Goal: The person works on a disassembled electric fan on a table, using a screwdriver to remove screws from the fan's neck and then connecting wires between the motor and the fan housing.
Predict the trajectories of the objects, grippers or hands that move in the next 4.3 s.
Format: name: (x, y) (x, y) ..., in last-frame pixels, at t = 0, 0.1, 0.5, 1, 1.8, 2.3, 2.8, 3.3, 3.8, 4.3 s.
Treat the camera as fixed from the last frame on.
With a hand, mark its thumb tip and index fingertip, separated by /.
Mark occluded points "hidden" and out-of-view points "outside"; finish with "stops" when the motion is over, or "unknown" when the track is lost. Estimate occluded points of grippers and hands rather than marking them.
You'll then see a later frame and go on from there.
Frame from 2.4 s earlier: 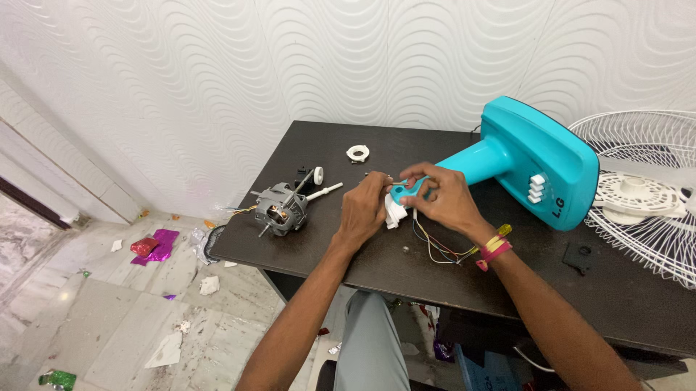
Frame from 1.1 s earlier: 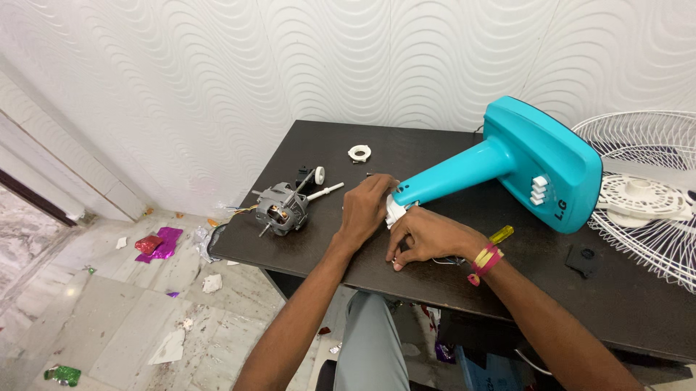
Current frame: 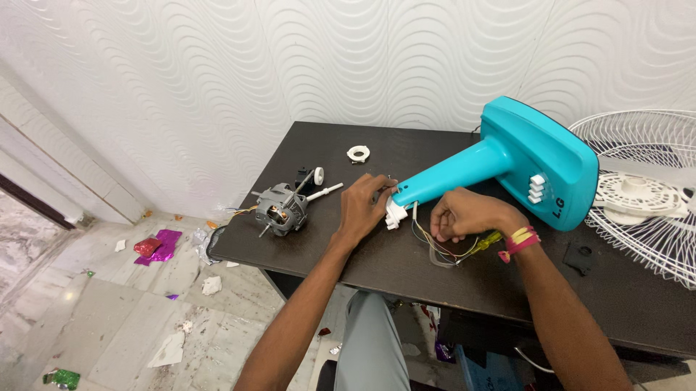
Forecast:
teal fan stand with white neck joint: (506, 157) (504, 157) (499, 153) (496, 153) (498, 151) (494, 148) (482, 140) (461, 124) (448, 121) (448, 122)
small metal nut: hidden hidden hidden (417, 203) (427, 196) (427, 195) (419, 194) (409, 193) (400, 193) (402, 191)
left hand: (393, 191)/(393, 183) (391, 189)/(394, 181) (403, 206)/(396, 170) (391, 200)/(391, 161) (386, 197)/(393, 164) (390, 197)/(392, 173) (396, 192)/(387, 171) (395, 184)/(383, 178) (395, 185)/(389, 186) (395, 184)/(389, 187)
right hand: (443, 239)/(440, 235) (443, 232)/(441, 229) (440, 231)/(426, 189) (418, 197)/(422, 187) (426, 191)/(428, 189) (427, 190)/(430, 192) (416, 194)/(413, 193) (409, 192)/(410, 182) (400, 196)/(408, 186) (405, 193)/(406, 188)

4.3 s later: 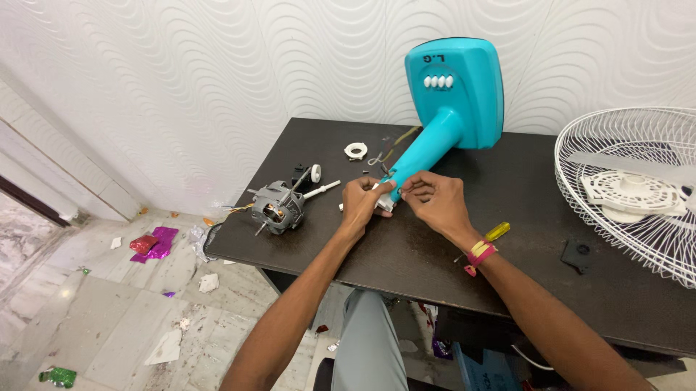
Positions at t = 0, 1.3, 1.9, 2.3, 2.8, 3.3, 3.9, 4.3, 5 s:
teal fan stand with white neck joint: (448, 119) (412, 118) (412, 116) (412, 117) (411, 117) (412, 117) (415, 117) (417, 118) (456, 128)
left hand: (393, 183)/(387, 186) (396, 181)/(406, 193) (394, 179)/(404, 193) (394, 178)/(403, 195) (393, 178)/(404, 195) (393, 179)/(403, 193) (398, 181)/(402, 195) (402, 193)/(397, 197) (410, 207)/(388, 204)
right hand: (404, 192)/(404, 187) (405, 184)/(407, 178) (402, 194)/(405, 176) (400, 194)/(404, 178) (400, 188)/(414, 184) (401, 193)/(410, 178) (411, 175)/(430, 159) (424, 168)/(421, 171) (427, 167)/(421, 180)

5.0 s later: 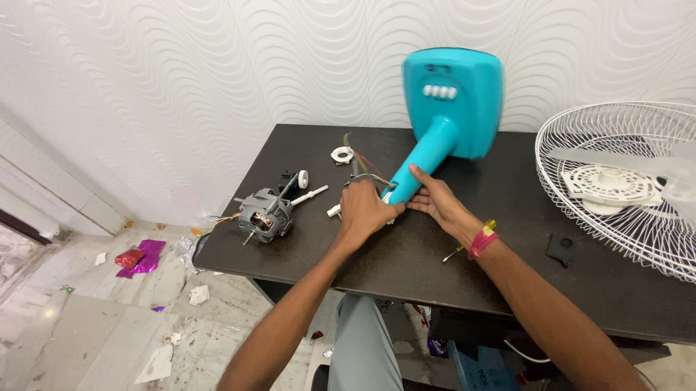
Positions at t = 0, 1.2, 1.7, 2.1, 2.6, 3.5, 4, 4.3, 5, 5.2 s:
teal fan stand with white neck joint: (442, 128) (481, 139) (461, 137) (460, 138) (462, 138) (467, 128) (462, 134) stops
yellow-handled screwdriver: (478, 234) (478, 234) (478, 234) (478, 234) (478, 234) (380, 152) (358, 165) (354, 164) (353, 167) (358, 168)
left hand: (399, 208)/(377, 206) (376, 168)/(373, 157) (384, 182)/(390, 195) stops
right hand: (414, 168)/(409, 180) (431, 161)/(421, 161) (423, 164)/(418, 170) (421, 169)/(438, 196) (497, 250)/(476, 221) (418, 136)/(411, 110) (390, 158)/(385, 135) (385, 159)/(383, 134) (387, 161)/(381, 139) (384, 158)/(389, 140)

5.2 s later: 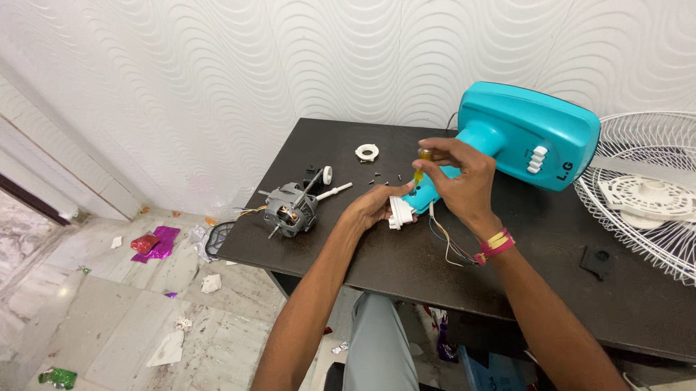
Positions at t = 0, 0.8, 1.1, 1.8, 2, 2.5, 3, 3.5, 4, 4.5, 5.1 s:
right hand: (415, 159)/(421, 140) (421, 161)/(415, 145) (411, 164)/(418, 143) (407, 170)/(400, 149) (415, 159)/(415, 142) (413, 163)/(407, 137) (417, 164)/(409, 137) (411, 170)/(403, 153) (416, 170)/(404, 155) (407, 171)/(415, 153) (410, 165)/(399, 140)

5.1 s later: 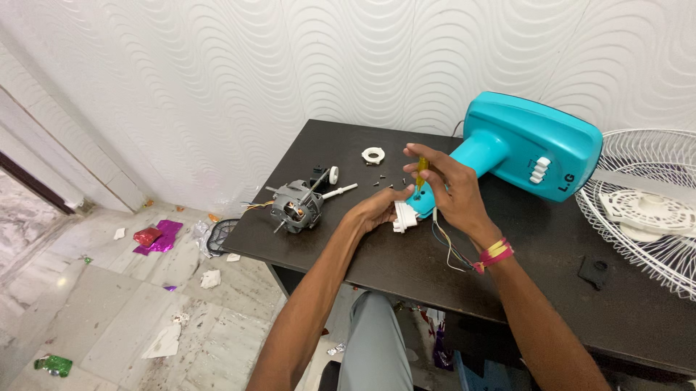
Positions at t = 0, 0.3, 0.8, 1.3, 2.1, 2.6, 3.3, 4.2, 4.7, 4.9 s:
left hand: (411, 186)/(417, 203) (413, 191)/(417, 207) (415, 193)/(418, 205) (410, 188)/(407, 204) (407, 189)/(412, 202) (405, 189)/(413, 204) (406, 185)/(415, 202) (409, 187)/(414, 202) (413, 216)/(417, 183) (411, 215)/(416, 170)
right hand: (420, 169)/(411, 144) (415, 174)/(416, 153) (419, 176)/(411, 164) (375, 268)/(366, 232) (389, 228)/(392, 216) (402, 212)/(402, 200) (411, 204)/(403, 197) (444, 195)/(425, 187) (432, 205)/(424, 173) (435, 194)/(432, 163)

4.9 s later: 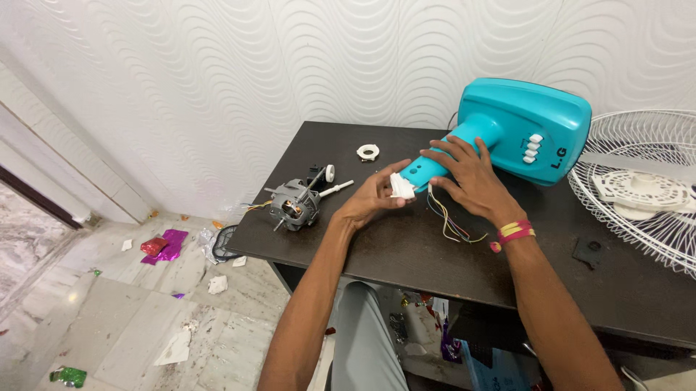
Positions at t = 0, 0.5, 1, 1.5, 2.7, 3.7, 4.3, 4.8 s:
yellow-handled screwdriver: hidden hidden hidden hidden hidden hidden (427, 342) (473, 188)
left hand: (406, 205)/(409, 162) (414, 197)/(403, 159) (415, 196)/(400, 160) (415, 201)/(405, 163) (413, 202)/(405, 163) (411, 204)/(402, 164) (412, 206)/(404, 165) (403, 176)/(408, 174)
right hand: (428, 184)/(423, 154) (429, 176)/(425, 148) (428, 177)/(427, 149) (427, 182)/(425, 152) (405, 297)/(410, 290) (401, 302)/(403, 299) (434, 352)/(423, 344) (456, 188)/(458, 181)

